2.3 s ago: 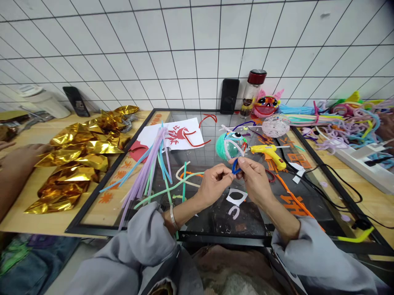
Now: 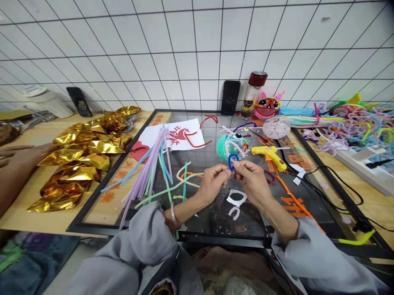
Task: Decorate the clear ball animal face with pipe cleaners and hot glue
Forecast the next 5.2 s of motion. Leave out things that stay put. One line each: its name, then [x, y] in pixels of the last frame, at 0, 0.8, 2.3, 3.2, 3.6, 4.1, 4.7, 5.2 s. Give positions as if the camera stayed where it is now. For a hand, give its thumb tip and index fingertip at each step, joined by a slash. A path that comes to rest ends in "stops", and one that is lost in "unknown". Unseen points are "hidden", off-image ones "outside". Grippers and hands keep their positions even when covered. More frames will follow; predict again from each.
small blue pipe cleaner loop: [233, 161] [237, 168] [234, 156] [228, 160] [224, 154] [225, 141] [228, 153] [227, 155]
left hand: [230, 171]/[229, 180] [235, 176]/[233, 184] [229, 166]/[225, 175] [232, 167]/[229, 172] [227, 159]/[226, 165] [226, 148]/[221, 145] [223, 156]/[217, 155] [223, 158]/[219, 157]
right hand: [233, 163]/[234, 171] [239, 158]/[237, 166] [231, 164]/[236, 174] [229, 169]/[234, 177] [241, 154]/[240, 151] [233, 152]/[238, 126] [227, 163]/[229, 136] [227, 164]/[227, 146]

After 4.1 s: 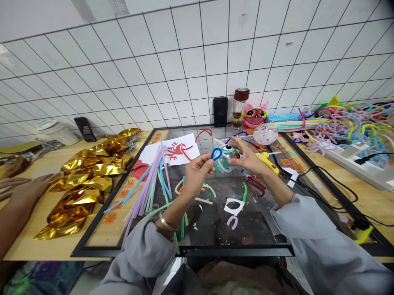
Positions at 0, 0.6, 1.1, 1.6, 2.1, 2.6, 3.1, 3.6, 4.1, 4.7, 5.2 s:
small blue pipe cleaner loop: [217, 153] [220, 164] [220, 165] [220, 163] [222, 164] stops
left hand: [217, 159]/[214, 157] [216, 167]/[211, 167] [216, 169]/[213, 168] [216, 167]/[212, 167] [217, 166]/[215, 166] [218, 166]/[215, 168] [219, 168]/[216, 169] [218, 169]/[216, 168] [214, 166]/[213, 167] [216, 168]/[215, 170] [214, 167]/[215, 169]
right hand: [226, 161]/[229, 137] [221, 173]/[221, 148] [221, 174]/[219, 157] [223, 172]/[221, 156] [225, 172]/[223, 155] [225, 171]/[223, 157] [224, 170]/[223, 161] [225, 168]/[224, 163] stops

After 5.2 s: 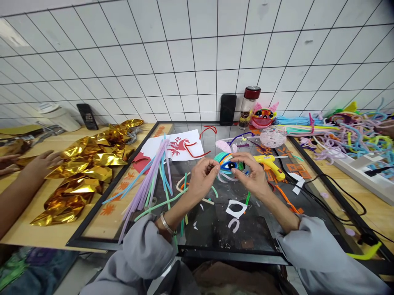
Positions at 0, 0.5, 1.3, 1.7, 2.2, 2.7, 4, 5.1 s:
right hand: [231, 168]/[230, 163] [231, 170]/[229, 162] [230, 167]/[229, 152] [230, 167]/[230, 150] [228, 169]/[228, 154] [228, 170]/[226, 159] [230, 168]/[228, 163] [232, 169]/[228, 164]

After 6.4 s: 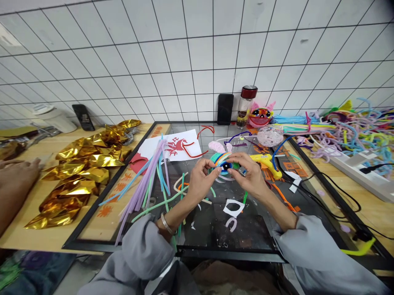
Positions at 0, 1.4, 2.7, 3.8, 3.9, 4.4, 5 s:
left hand: [220, 168]/[214, 168] [221, 172]/[223, 167] [221, 173]/[221, 166] [220, 174]/[220, 173] [220, 173]/[220, 173] [220, 173]/[217, 167] [219, 168]/[214, 166]

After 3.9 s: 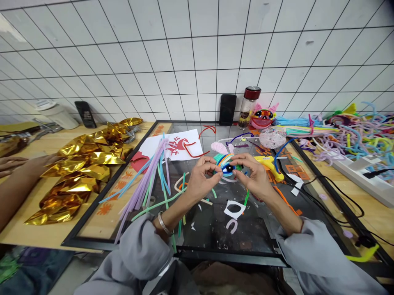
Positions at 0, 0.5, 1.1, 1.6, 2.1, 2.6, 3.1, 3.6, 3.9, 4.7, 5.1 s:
left hand: [221, 174]/[222, 174] [221, 174]/[218, 168] [221, 169]/[216, 166] [221, 172]/[213, 165] [223, 171]/[213, 156] stops

